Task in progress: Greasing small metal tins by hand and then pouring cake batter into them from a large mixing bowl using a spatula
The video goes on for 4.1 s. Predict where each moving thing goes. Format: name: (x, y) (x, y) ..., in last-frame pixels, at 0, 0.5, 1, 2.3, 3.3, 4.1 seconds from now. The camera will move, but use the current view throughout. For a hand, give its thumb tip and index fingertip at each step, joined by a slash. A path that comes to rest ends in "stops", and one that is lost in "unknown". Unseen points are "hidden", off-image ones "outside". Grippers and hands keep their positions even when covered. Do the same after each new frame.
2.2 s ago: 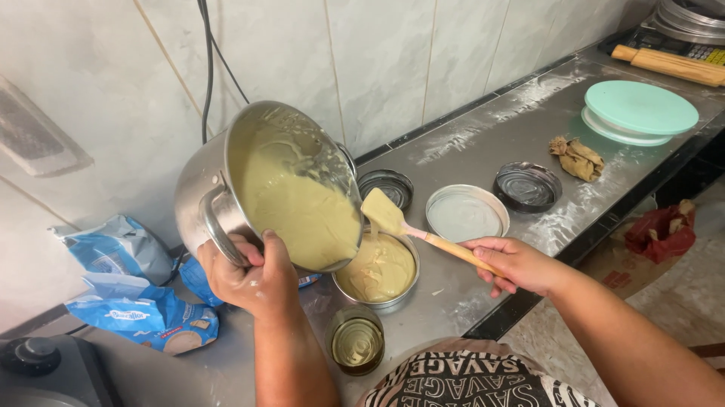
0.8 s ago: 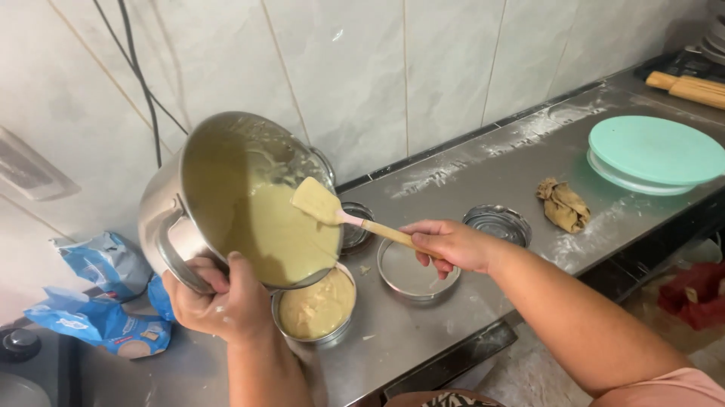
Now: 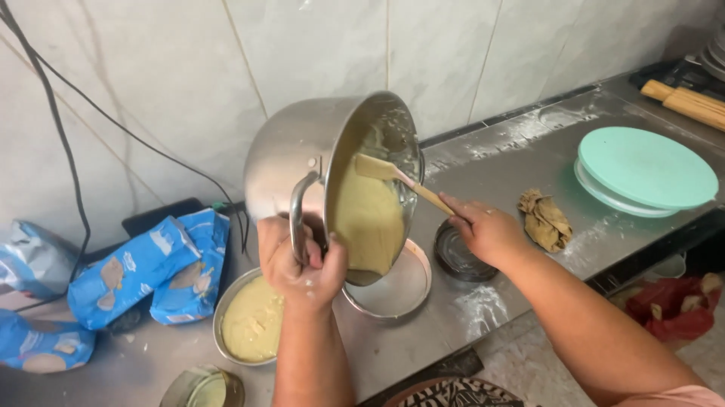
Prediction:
large steel pot: (335, 181) (320, 176) (329, 179) (322, 179) stops
spatula with wooden handle: (415, 187) (416, 221) (439, 250) (430, 241) (410, 217) (447, 250)
left hand: (329, 228)/(317, 268) (321, 224)/(311, 264) (326, 224)/(317, 261) (325, 223)/(317, 260) (328, 227)/(321, 261) (328, 221)/(321, 253)
right hand: (450, 220)/(444, 201) (458, 250)/(446, 230) (494, 282)/(475, 257) (476, 268)/(463, 247) (448, 242)/(441, 225) (496, 275)/(484, 255)

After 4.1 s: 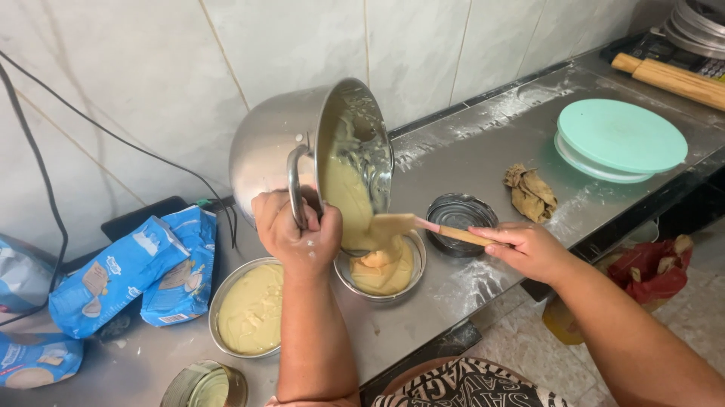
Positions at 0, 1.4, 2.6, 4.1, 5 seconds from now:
large steel pot: (313, 162) (306, 160) (300, 159) (275, 153) (266, 159)
spatula with wooden handle: (438, 230) (427, 231) (406, 216) (440, 233) (446, 253)
left hand: (320, 201)/(316, 234) (312, 198)/(309, 232) (303, 199)/(300, 234) (268, 201)/(265, 236) (269, 214)/(262, 233)
right hand: (487, 251)/(475, 232) (477, 255)/(463, 234) (448, 246)/(437, 226) (482, 274)/(472, 249) (488, 279)/(469, 272)

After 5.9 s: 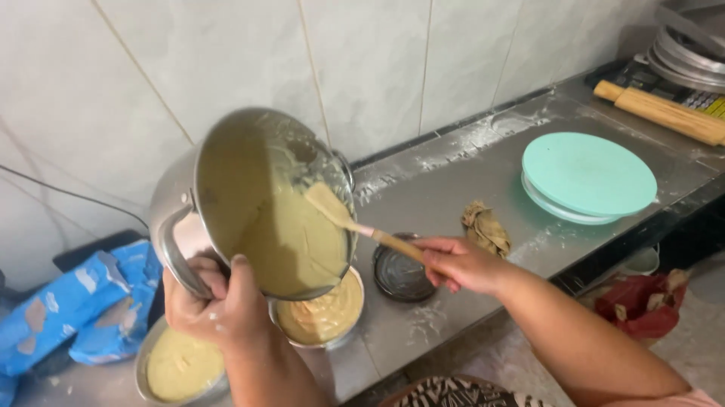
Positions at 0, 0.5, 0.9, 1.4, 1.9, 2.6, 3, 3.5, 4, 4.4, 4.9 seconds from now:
large steel pot: (254, 203) (344, 187) (352, 177) (350, 175) (360, 180) (362, 182) (363, 185) (358, 180) (358, 181) (356, 181) (345, 177)
spatula with wooden handle: (375, 234) (420, 203) (421, 200) (428, 238) (447, 232) (420, 224) (426, 247) (450, 249) (424, 218) (425, 247) (435, 251)
left hand: (232, 265)/(223, 304) (323, 223)/(314, 259) (345, 223)/(336, 260) (343, 219)/(333, 255) (350, 219)/(342, 251) (359, 218)/(348, 251) (362, 215)/(351, 248) (354, 212)/(346, 244) (354, 211)/(344, 244) (351, 209)/(342, 242) (342, 208)/(338, 240)
right hand: (425, 261)/(408, 247) (464, 235)/(450, 214) (461, 227)/(448, 211) (477, 263)/(458, 245) (501, 244)/(481, 231) (462, 243)/(448, 229) (472, 264)/(455, 250) (506, 263)/(486, 249) (464, 242)/(451, 227) (471, 265)/(453, 248) (482, 267)/(466, 249)

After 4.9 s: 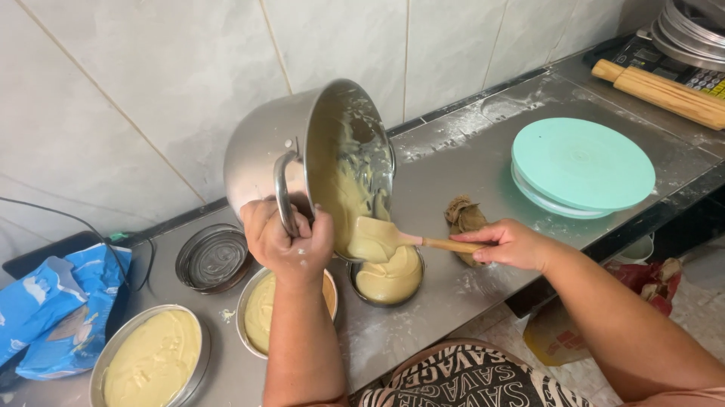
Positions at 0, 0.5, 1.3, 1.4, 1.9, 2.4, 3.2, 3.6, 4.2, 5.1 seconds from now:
large steel pot: (310, 167) (292, 163) (279, 164) (277, 164) (288, 167) (306, 167) (297, 170) (298, 171) (310, 170) (298, 167)
spatula with wooden handle: (423, 241) (440, 237) (438, 245) (436, 252) (420, 240) (412, 229) (436, 193) (429, 199) (417, 194) (438, 234)
left hand: (309, 203)/(305, 241) (293, 199)/(291, 237) (269, 204)/(268, 241) (270, 203)/(268, 242) (282, 201)/(278, 240) (304, 197)/(296, 236) (284, 210)/(277, 238) (291, 199)/(285, 237) (300, 200)/(292, 238) (292, 196)/(285, 231)
right hand: (473, 256)/(455, 238) (494, 254)/(477, 238) (495, 265)/(475, 247) (492, 269)/(468, 254) (486, 237)/(457, 238) (466, 211)/(448, 219) (518, 184)/(493, 183) (482, 217)/(468, 204) (464, 215)/(453, 199) (486, 250)/(481, 232)

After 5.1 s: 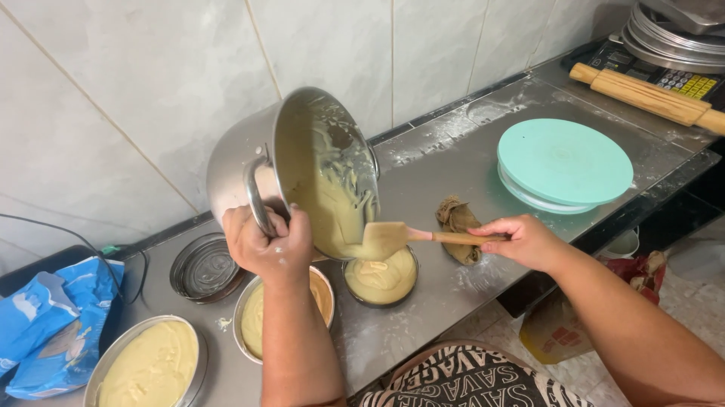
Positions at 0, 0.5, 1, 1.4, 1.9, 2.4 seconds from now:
large steel pot: (293, 174) (284, 171) (288, 176) (289, 174) (277, 175) (266, 181)
spatula with wooden handle: (433, 236) (425, 241) (436, 232) (426, 246) (438, 251) (442, 234)
left hand: (289, 202)/(282, 238) (276, 205)/(274, 240) (278, 207)/(273, 243) (280, 203)/(277, 237) (264, 209)/(262, 241) (257, 223)/(254, 248)
right hand: (480, 250)/(474, 232) (475, 259)/(468, 244) (481, 250)/(477, 239) (478, 264)/(471, 249) (490, 274)/(481, 261) (497, 254)/(483, 251)

